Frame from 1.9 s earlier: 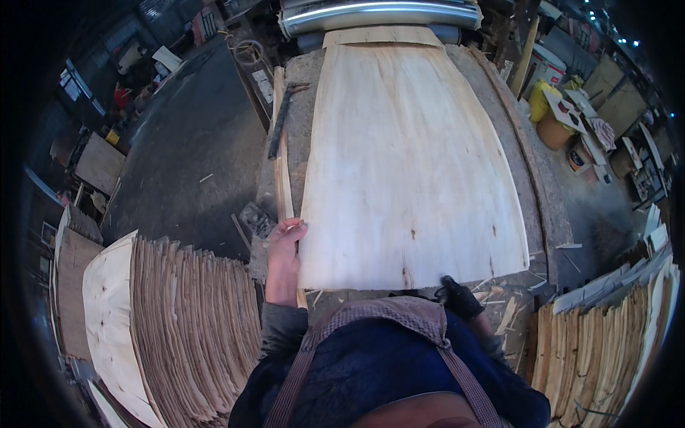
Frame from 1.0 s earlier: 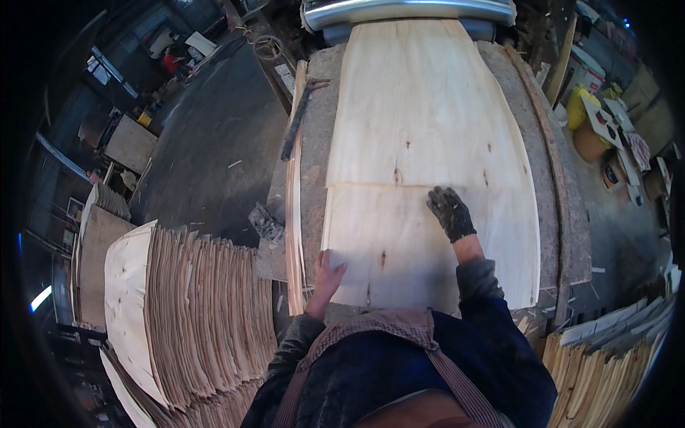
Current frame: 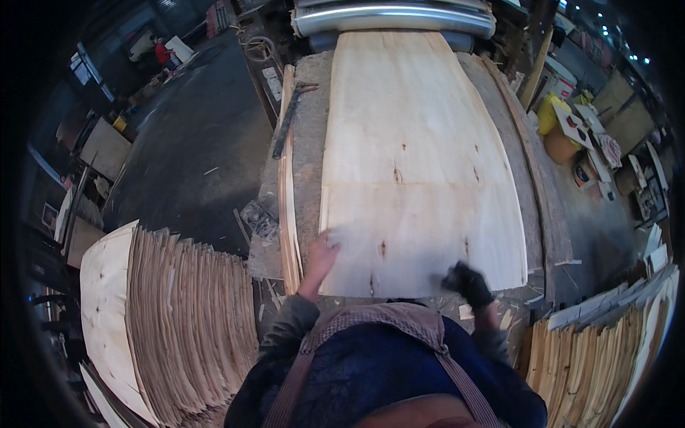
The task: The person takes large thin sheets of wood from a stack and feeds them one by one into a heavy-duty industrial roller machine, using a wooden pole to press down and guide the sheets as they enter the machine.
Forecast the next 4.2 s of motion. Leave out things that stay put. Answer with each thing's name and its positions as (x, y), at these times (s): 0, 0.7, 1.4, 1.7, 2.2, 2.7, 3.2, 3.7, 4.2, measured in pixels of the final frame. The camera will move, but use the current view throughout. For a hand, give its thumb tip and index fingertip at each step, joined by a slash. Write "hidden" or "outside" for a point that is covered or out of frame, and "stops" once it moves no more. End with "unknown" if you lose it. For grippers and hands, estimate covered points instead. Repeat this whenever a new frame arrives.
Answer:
pale veneer sheet with dark knots: (409, 102) (413, 97) (398, 78) (394, 55) (394, 55) hidden hidden hidden hidden
streaked veneer sheet with dark knots: (422, 238) (422, 238) (422, 238) (422, 238) (410, 155) (422, 159) (421, 121) (408, 72) (408, 72)
pale veneer sheet with brown streaks: hidden hidden hidden hidden hidden hidden (406, 263) (406, 263) (415, 170)
left hand: (339, 243)/(330, 229) (334, 158)/(330, 166) (314, 148)/(299, 137) (334, 240)/(320, 226) (332, 227)/(334, 208) (336, 228)/(333, 207) (330, 229)/(315, 210) (335, 245)/(322, 231) (324, 231)/(325, 206)
right hand: (463, 264)/(454, 264) (490, 155)/(495, 157) (467, 133)/(474, 135) (459, 195)/(454, 196) (440, 295)/(432, 300) (438, 295)/(433, 302) (439, 209)/(436, 211) (417, 233)/(407, 230) (447, 293)/(435, 292)

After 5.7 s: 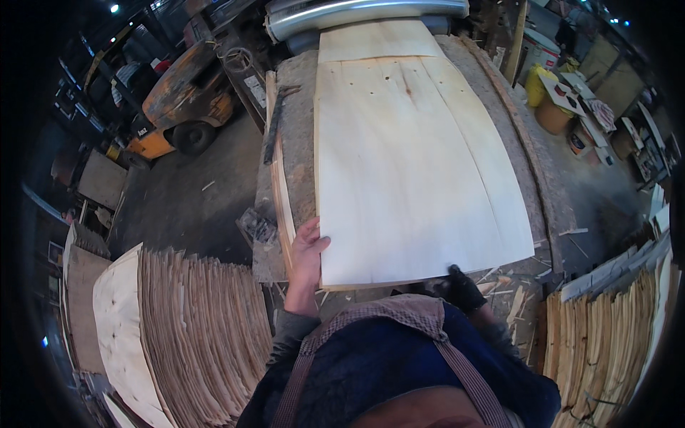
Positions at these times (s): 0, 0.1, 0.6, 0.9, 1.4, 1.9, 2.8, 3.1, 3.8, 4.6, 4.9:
pale veneer sheet with long split: (412, 166) (414, 152) (435, 96) (409, 82) (368, 34) (368, 34) hidden hidden hidden hidden hidden
pale veneer sheet with small knots: hidden hidden (402, 254) (402, 254) (407, 174) (395, 152) (386, 52) (386, 52) hidden hidden hidden
pale veneer sheet with lengthwise crease: hidden hidden hidden hidden hidden hidden (415, 201) (410, 177) (401, 139) (382, 45) (382, 45)
pale veneer sheet with brown knot: hidden hidden hidden hidden hidden hidden hidden hidden hidden (414, 179) (410, 159)
left hand: (328, 241)/(322, 220) (320, 238)/(313, 217) (318, 245)/(305, 233) (338, 258)/(315, 247) (327, 250)/(320, 241) (313, 231)/(311, 217) (343, 251)/(317, 240) (331, 243)/(321, 234) (310, 224)/(302, 212) (340, 250)/(323, 237) (329, 235)/(323, 220)
right hand: (450, 269)/(439, 270) (456, 265)/(447, 266) (431, 208)/(429, 212) (419, 166)/(413, 165) (428, 254)/(416, 257) (451, 268)/(439, 275) (419, 185)/(408, 183) (432, 253)/(420, 257) (441, 246)/(437, 253) (425, 240)/(413, 237) (436, 267)/(426, 271)

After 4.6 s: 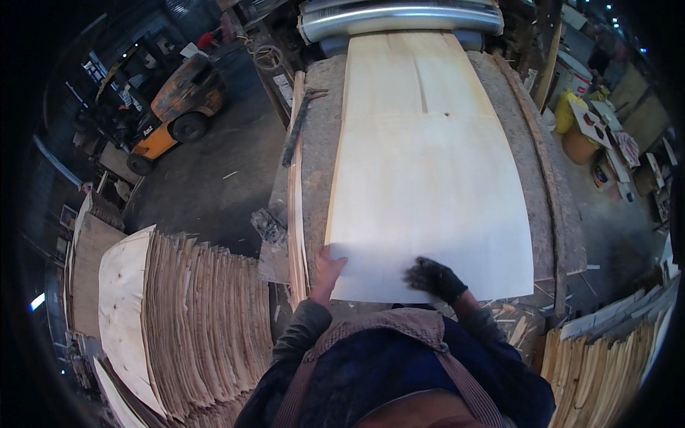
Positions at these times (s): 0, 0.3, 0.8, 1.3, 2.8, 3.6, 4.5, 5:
pale veneer sheet with brown knot: (428, 201) (425, 181) (424, 163) (425, 132) (420, 128) stops
left hand: (345, 260)/(331, 245) (335, 246)/(332, 231) (328, 246)/(322, 228) (348, 272)/(330, 256) (356, 269)/(333, 249) (346, 264)/(331, 244) (332, 252)/(331, 246) (335, 254)/(333, 248)
right hand: (430, 264)/(418, 259) (437, 292)/(426, 294) (448, 278)/(440, 279) (439, 226)/(433, 227) (440, 223)/(435, 222) stops

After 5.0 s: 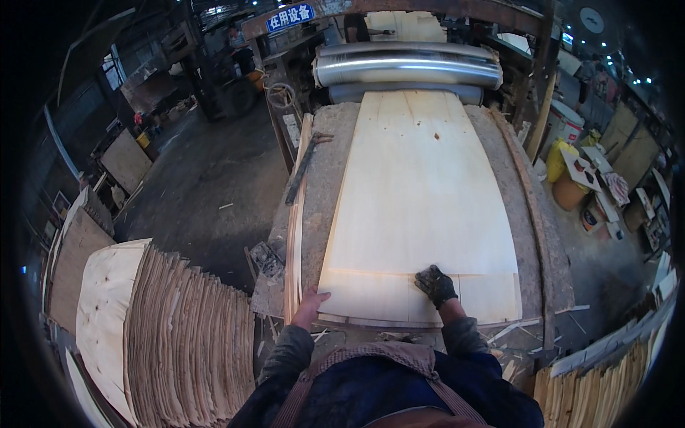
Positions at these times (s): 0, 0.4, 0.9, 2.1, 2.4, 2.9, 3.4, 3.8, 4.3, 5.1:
pale veneer sheet with brown knot: (417, 180) (421, 161) (411, 124) hidden hidden hidden hidden hidden hidden hidden
yellowish veneer sheet with end crack: (409, 300) (409, 300) (417, 239) (424, 160) (385, 135) (385, 135) hidden hidden hidden hidden
tan veneer sheet with wavy grain: hidden hidden hidden (421, 248) (421, 248) (400, 223) (424, 194) (433, 205) (559, 191) (559, 191)
left hand: (329, 294)/(328, 288) (328, 296)/(328, 290) (327, 293)/(327, 287) (339, 311)/(320, 291) (331, 306)/(323, 289) (323, 290)/(322, 268) (320, 295)/(312, 279) (358, 292)/(351, 273) (354, 284)/(347, 268) (579, 299)/(587, 278)
right hand: (434, 267)/(428, 267) (432, 243)/(425, 242) (415, 297)/(404, 296) (431, 246)/(424, 242) (415, 295)/(406, 292) (427, 322)/(417, 326) (419, 299)/(412, 304) (419, 325)/(414, 329) (431, 356)/(426, 353) unknown

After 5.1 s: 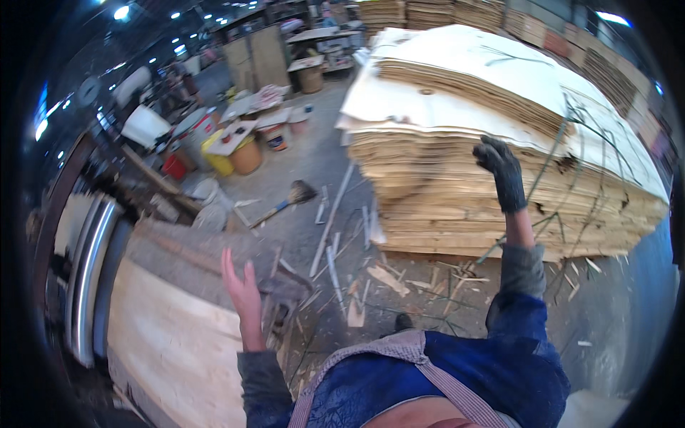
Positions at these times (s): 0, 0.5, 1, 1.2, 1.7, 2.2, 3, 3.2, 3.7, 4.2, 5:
bundle of pale veneer sheets: (482, 66) (482, 66) (482, 66) (479, 72) (480, 51) (478, 61) (494, 211) (486, 221) (485, 197) (483, 166) (479, 214)
left hand: (249, 266)/(230, 251) (414, 95)/(415, 68) (447, 86)/(457, 65) (449, 78)/(454, 59) (453, 54)/(459, 39) (446, 77)/(461, 65) (416, 290)/(436, 251) (359, 250)/(340, 221) (381, 270)/(358, 244) (372, 237)/(356, 217) (388, 262)/(390, 244)
right hand: (489, 152)/(482, 143) (641, 200)/(648, 202) (531, 114)/(535, 85) (512, 105)/(513, 77) (523, 71)/(513, 46) (523, 99)/(514, 81) (544, 348)/(547, 323) (538, 368)/(558, 351) (540, 365)/(534, 349) (547, 336)/(540, 322) unknown

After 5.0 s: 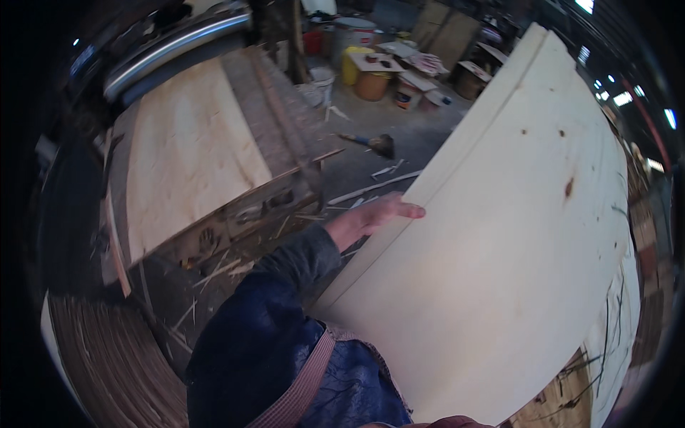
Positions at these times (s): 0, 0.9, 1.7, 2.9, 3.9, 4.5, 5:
bundle of pale veneer sheets: (498, 251) (348, 188) (172, 148) (189, 151) (212, 244) stops
cream veneer sheet with reddish knot: hidden hidden hidden hidden (184, 152) (181, 143) (180, 128)
left hand: (423, 212)/(429, 210) (226, 207)/(236, 192) (131, 178)/(137, 177) (136, 195)/(132, 194) (138, 214)/(133, 202) (133, 215)/(131, 208) (163, 254)/(145, 251)

